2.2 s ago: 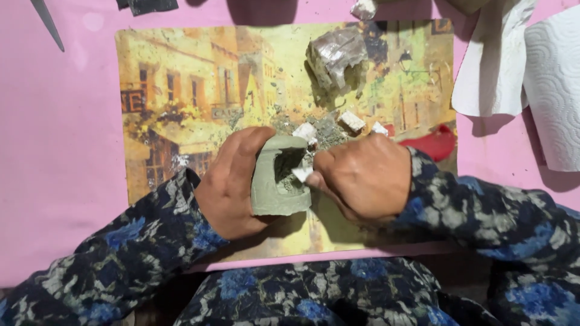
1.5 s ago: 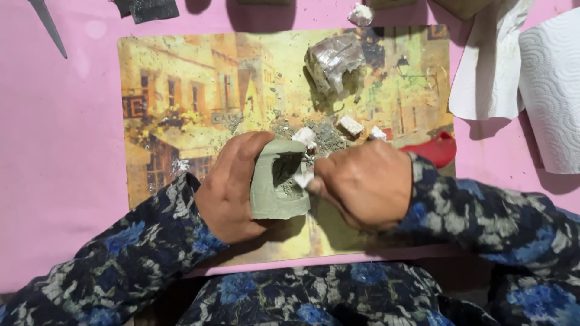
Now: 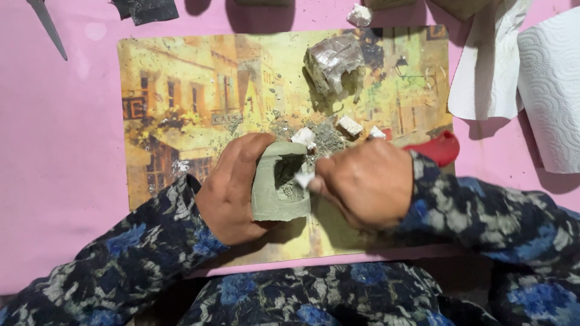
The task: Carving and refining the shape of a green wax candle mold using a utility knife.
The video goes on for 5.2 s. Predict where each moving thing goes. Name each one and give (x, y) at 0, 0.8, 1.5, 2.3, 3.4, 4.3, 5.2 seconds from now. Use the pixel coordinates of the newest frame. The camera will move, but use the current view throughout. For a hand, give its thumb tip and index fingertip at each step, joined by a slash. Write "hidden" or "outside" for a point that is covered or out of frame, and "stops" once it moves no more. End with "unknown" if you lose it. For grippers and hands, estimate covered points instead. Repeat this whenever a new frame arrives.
red-handled utility knife: (424, 151) (426, 153) (428, 150) (454, 162) (449, 160) (437, 140) (435, 133)
right hand: (314, 176)/(343, 176) (312, 184)/(337, 179) (314, 174)/(342, 168) (345, 170)/(345, 160) (328, 167)/(341, 160) (328, 163)/(339, 155) (330, 168)/(341, 160)

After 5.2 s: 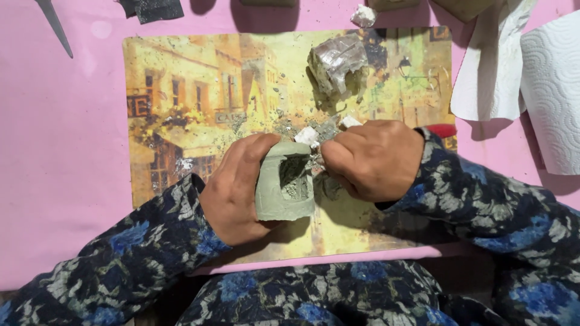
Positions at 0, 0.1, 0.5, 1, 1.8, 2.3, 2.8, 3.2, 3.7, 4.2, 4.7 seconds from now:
red-handled utility knife: (434, 131) (436, 129) (435, 127) (437, 148) (431, 136) (434, 141) (436, 146) (440, 146) (437, 150) (421, 153) (415, 146)
right hand: (329, 167)/(341, 158) (331, 159)/(342, 152) (327, 162)/(340, 153) (325, 170)/(337, 162) (328, 164)/(334, 156) (325, 170)/(336, 159) (328, 166)/(336, 158) (329, 168)/(338, 159) (329, 166)/(336, 161) (328, 188)/(342, 175) (320, 179)/(333, 169)

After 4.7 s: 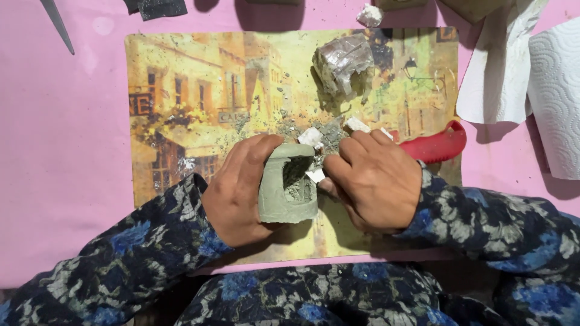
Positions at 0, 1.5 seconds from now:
red-handled utility knife: (422, 149) (415, 133)
right hand: (325, 181)/(338, 170) (320, 172)/(331, 159)

